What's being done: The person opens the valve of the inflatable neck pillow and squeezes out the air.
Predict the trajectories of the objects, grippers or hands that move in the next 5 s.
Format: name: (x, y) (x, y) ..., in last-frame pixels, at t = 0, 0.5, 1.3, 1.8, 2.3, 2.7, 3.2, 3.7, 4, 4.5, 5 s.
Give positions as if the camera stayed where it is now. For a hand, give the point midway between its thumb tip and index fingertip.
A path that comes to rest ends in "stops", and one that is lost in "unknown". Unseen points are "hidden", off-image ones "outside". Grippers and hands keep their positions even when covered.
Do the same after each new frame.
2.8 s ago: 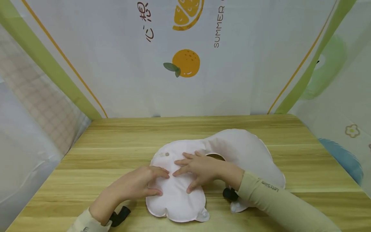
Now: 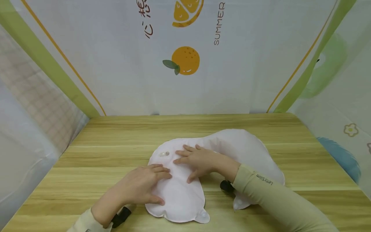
left hand: (165, 190) (164, 191) (163, 192) (163, 192) (163, 193) (162, 192) (162, 175) (158, 158) (161, 158) (163, 159) (163, 160)

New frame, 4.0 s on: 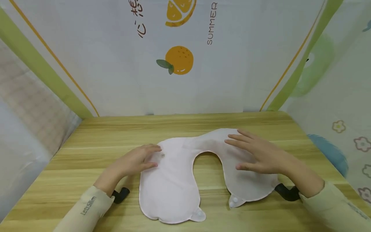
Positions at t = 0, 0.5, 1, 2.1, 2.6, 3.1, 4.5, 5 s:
right hand: (227, 155) (228, 165) (228, 167) (226, 172) (226, 172) stops

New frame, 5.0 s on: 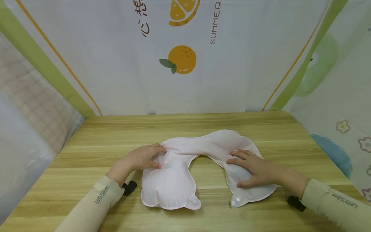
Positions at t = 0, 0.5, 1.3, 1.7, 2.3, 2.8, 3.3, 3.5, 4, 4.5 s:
right hand: (229, 174) (224, 161) (219, 154) (219, 155) unknown

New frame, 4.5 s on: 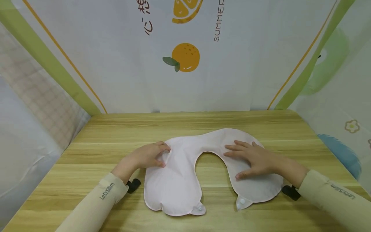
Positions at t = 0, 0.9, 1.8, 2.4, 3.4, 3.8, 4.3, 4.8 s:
right hand: (226, 166) (226, 171) (226, 170) (225, 147) (216, 145) (216, 149) (215, 151) (215, 152)

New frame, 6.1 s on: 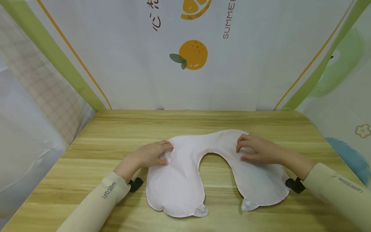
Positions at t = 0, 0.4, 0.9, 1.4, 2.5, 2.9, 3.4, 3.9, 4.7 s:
right hand: (235, 157) (233, 166) (231, 168) (232, 168) (226, 147) (222, 149) unknown

